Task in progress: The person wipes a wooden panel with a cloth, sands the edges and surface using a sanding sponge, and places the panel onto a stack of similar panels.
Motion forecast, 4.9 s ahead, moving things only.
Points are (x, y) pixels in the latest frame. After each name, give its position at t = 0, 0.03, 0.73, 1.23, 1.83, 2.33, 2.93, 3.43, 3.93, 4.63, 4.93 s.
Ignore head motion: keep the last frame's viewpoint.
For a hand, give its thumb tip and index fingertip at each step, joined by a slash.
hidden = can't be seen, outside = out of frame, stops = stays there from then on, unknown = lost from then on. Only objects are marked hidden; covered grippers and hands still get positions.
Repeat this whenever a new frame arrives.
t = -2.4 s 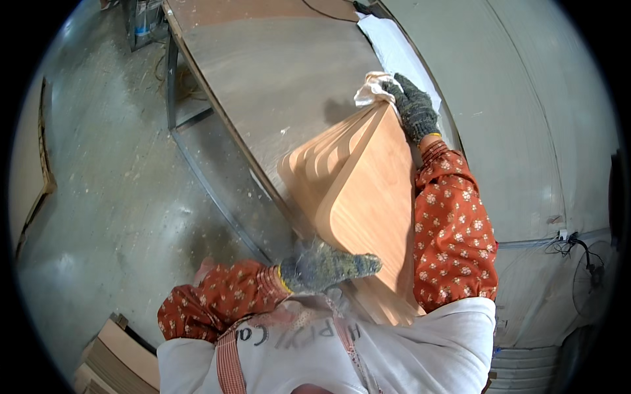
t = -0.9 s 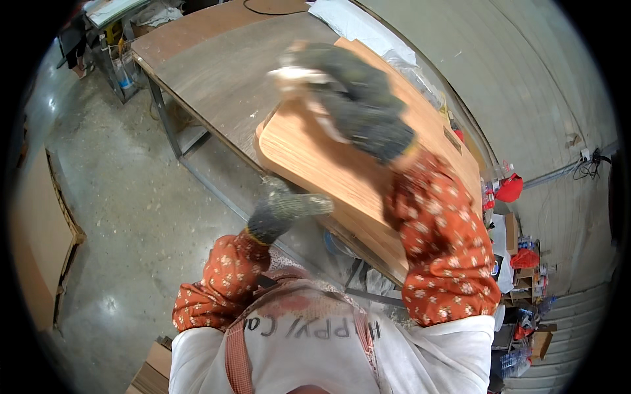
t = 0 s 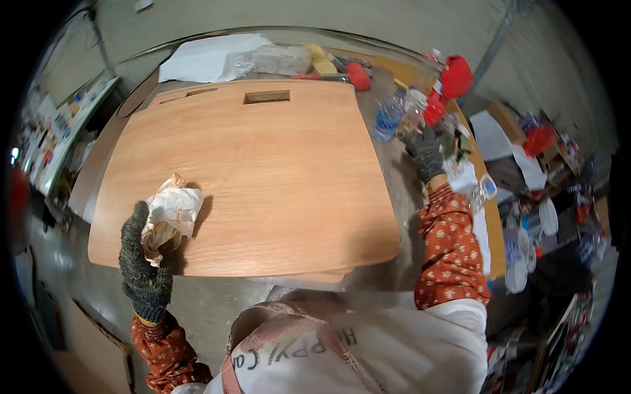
wooden panel with rectangular cutout: (251, 177) (251, 177) (251, 177) (251, 177) (251, 177) (251, 177) (251, 177) (248, 157) (259, 157) (256, 159) (266, 163)
stained white cloth: (173, 217) (175, 216) (144, 222) (169, 229) (246, 264) (188, 209) (110, 237) (120, 248) (120, 247) (95, 221) (121, 225)
clear plastic bottle with blue label: (388, 118) (388, 118) (397, 60) (161, 215) (270, 232) (428, 124) (410, 134) stops
left hand: (165, 237)/(145, 208) (171, 239)/(153, 209) (157, 235)/(133, 211) (198, 245)/(139, 226) (259, 272)/(206, 213) (226, 242)/(189, 213) (125, 249)/(111, 234) (132, 263)/(116, 244) (131, 262)/(115, 241) (100, 243)/(96, 228) (121, 233)/(118, 208)
right hand: (410, 140)/(405, 125) (405, 139)/(407, 121) (381, 86)/(393, 56) (238, 153)/(164, 156) (331, 197)/(284, 148) (408, 137)/(423, 111) (391, 175)/(399, 123) (218, 263)/(177, 242) (258, 261)/(206, 231) (246, 266)/(201, 231) (170, 267)/(150, 237)

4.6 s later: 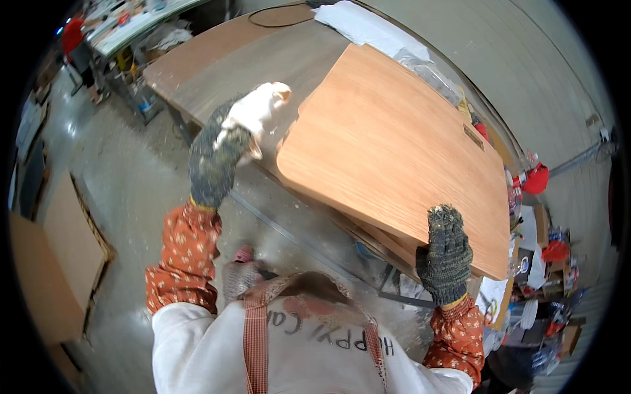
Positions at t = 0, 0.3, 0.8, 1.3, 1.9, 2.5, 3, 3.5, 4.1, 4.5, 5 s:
wooden panel with rectangular cutout: (399, 153) (414, 160) (409, 168) (407, 178) (409, 162) (409, 162) (409, 162) (409, 162) (409, 162) (402, 164) (385, 174)
stained white cloth: (256, 110) (334, 148) (372, 51) (356, 95) (304, 123) (412, 288) (396, 208) (442, 253) (494, 273) (515, 173) (496, 167)
left hand: (246, 141)/(247, 120) (324, 155)/(341, 128) (363, 54)/(372, 52) (341, 95)/(357, 83) (304, 118)/(324, 107) (381, 317)/(410, 291) (318, 121)/(338, 106) (306, 110)/(326, 96) (431, 251)/(458, 224) (432, 245)/(452, 235) (402, 204)/(426, 189)
right hand: (428, 246)/(431, 207) (365, 221)/(364, 182) (351, 238)/(354, 195) (353, 231)/(355, 189) (335, 178)/(350, 151) (400, 294)/(404, 268) (391, 207)/(420, 197) (442, 242)/(463, 237) (493, 272)/(501, 265) (510, 175)/(521, 164) (488, 176)/(493, 166)

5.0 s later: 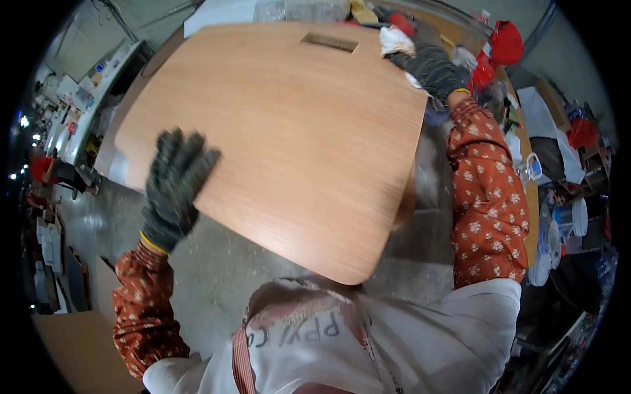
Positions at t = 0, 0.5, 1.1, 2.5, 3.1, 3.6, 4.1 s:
wooden panel with rectangular cutout: (281, 133) (299, 108) (270, 113) (274, 124) (293, 115) (303, 86) (311, 84)
stained white cloth: (397, 44) (281, 239) (482, 66) (517, 129) (427, 74) (261, 281) (207, 240)
clear plastic bottle with blue label: (435, 110) (435, 110) (435, 110) (475, 109) (469, 105) (463, 100) (463, 100)
left hand: (198, 183)/(215, 152) (246, 205)/(248, 165) (200, 246)/(201, 222) (214, 249)/(211, 230) (254, 236)/(233, 198) (272, 204)/(270, 190) (259, 226)/(273, 192)
right hand: (390, 63)/(397, 47) (269, 261)/(278, 194) (473, 60)/(488, 51) (502, 134)/(512, 122) (417, 100)/(425, 78) (277, 289)/(235, 251) (228, 244)/(181, 219)

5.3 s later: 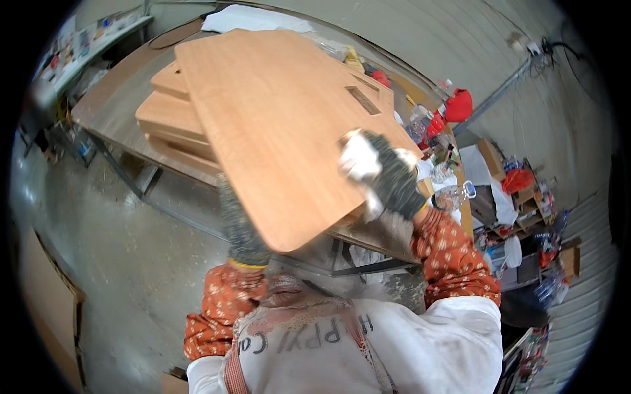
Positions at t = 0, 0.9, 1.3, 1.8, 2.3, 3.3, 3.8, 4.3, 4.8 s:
wooden panel with rectangular cutout: (286, 128) (262, 128) (223, 135) (220, 108) (233, 93) (216, 99) (223, 100) (236, 102) (234, 119)
stained white cloth: (361, 161) (317, 116) (293, 95) (392, 122) (408, 131) (450, 161) (463, 155) (415, 116) (318, 102)
clear plastic bottle with blue label: (417, 128) (417, 128) (417, 128) (417, 128) (417, 133) (418, 140) (470, 116) (403, 139) (417, 133)
left hand: (252, 198)/(240, 175) (227, 231)/(219, 225) (178, 198)/(176, 190) (149, 219)/(149, 203) (130, 193)/(137, 181) (118, 210)/(126, 193) (118, 207)/(112, 194) (139, 194)/(138, 184) (163, 175)/(169, 162)
right hand: (357, 176)/(353, 143) (319, 132)/(311, 107) (299, 97)/(297, 75) (394, 127)/(403, 113) (406, 126)/(414, 111) (442, 161)/(445, 148) (453, 150)/(462, 142) (420, 121)/(420, 108) (324, 113)/(315, 87)

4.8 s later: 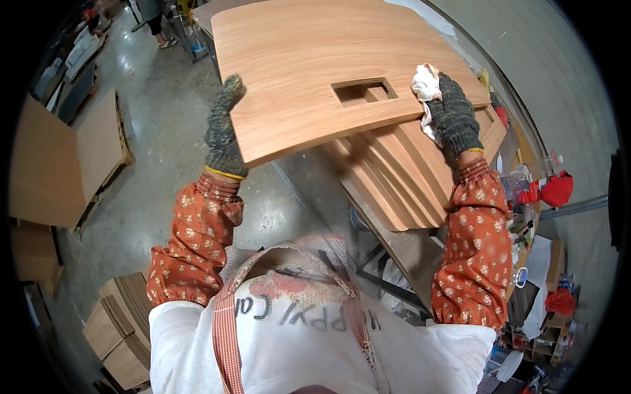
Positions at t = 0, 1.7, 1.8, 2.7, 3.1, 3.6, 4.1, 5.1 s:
wooden panel with rectangular cutout: (330, 64) (344, 52) (338, 53) (383, 78) (383, 70) (387, 77) (432, 93) (357, 46)
stained white cloth: (427, 91) (333, 125) (339, 112) (402, 195) (279, 72) (476, 138) (363, 32) (225, 10)
tan sanding sponge: (485, 246) (485, 246) (485, 246) (485, 246) (485, 246) (485, 246) (485, 246) (514, 192)
left hand: (234, 84)/(249, 77) (229, 48)/(232, 40) (227, 46)/(228, 38) (252, 78)/(301, 63) (263, 65)/(282, 55) (259, 31)/(278, 28) (322, 53)/(340, 15) (248, 15)/(248, 4)
right hand: (428, 106)/(430, 75) (337, 136)/(326, 96) (345, 128)/(339, 87) (425, 193)/(440, 182) (358, 98)/(371, 83) (485, 142)/(496, 138) (370, 57)/(393, 37) (512, 207)/(529, 206)

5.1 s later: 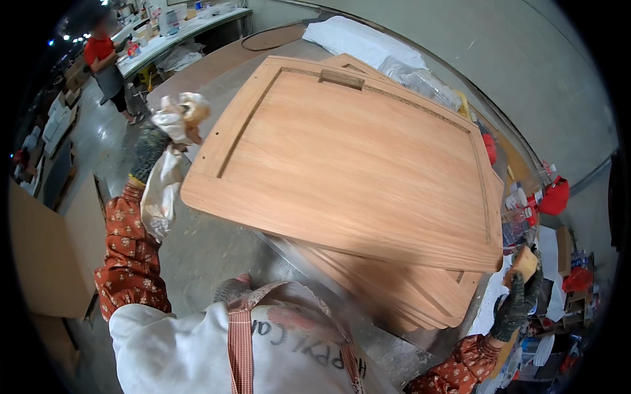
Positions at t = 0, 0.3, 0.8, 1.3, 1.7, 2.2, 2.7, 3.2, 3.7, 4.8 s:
wooden panel with rectangular cutout: (350, 167) (350, 167) (350, 167) (350, 167) (350, 167) (349, 175) (364, 178) (366, 178) (390, 189) (387, 199)
stained white cloth: (175, 133) (204, 157) (163, 224) (176, 213) (202, 135) (245, 106) (275, 123) (266, 117) (255, 172) (270, 183)
tan sanding sponge: (523, 266) (437, 232) (269, 86) (260, 140) (250, 228) (223, 245) (220, 226) (398, 251) (506, 272) (412, 324)
left hand: (205, 133)/(200, 119) (225, 165)/(222, 156) (178, 225)/(174, 215) (186, 211)/(181, 206) (212, 142)/(211, 143) (257, 133)/(271, 102) (275, 142)/(293, 117) (264, 133)/(281, 111) (254, 195)/(277, 173) (277, 187)/(305, 176)
right hand: (521, 278)/(536, 267) (408, 255)/(456, 212) (258, 94)/(272, 75) (239, 144)/(246, 125) (196, 241)/(203, 188) (222, 258)/(222, 221) (225, 241)/(216, 213) (370, 269)/(394, 250) (495, 266)/(508, 263) (402, 347)/(433, 344)

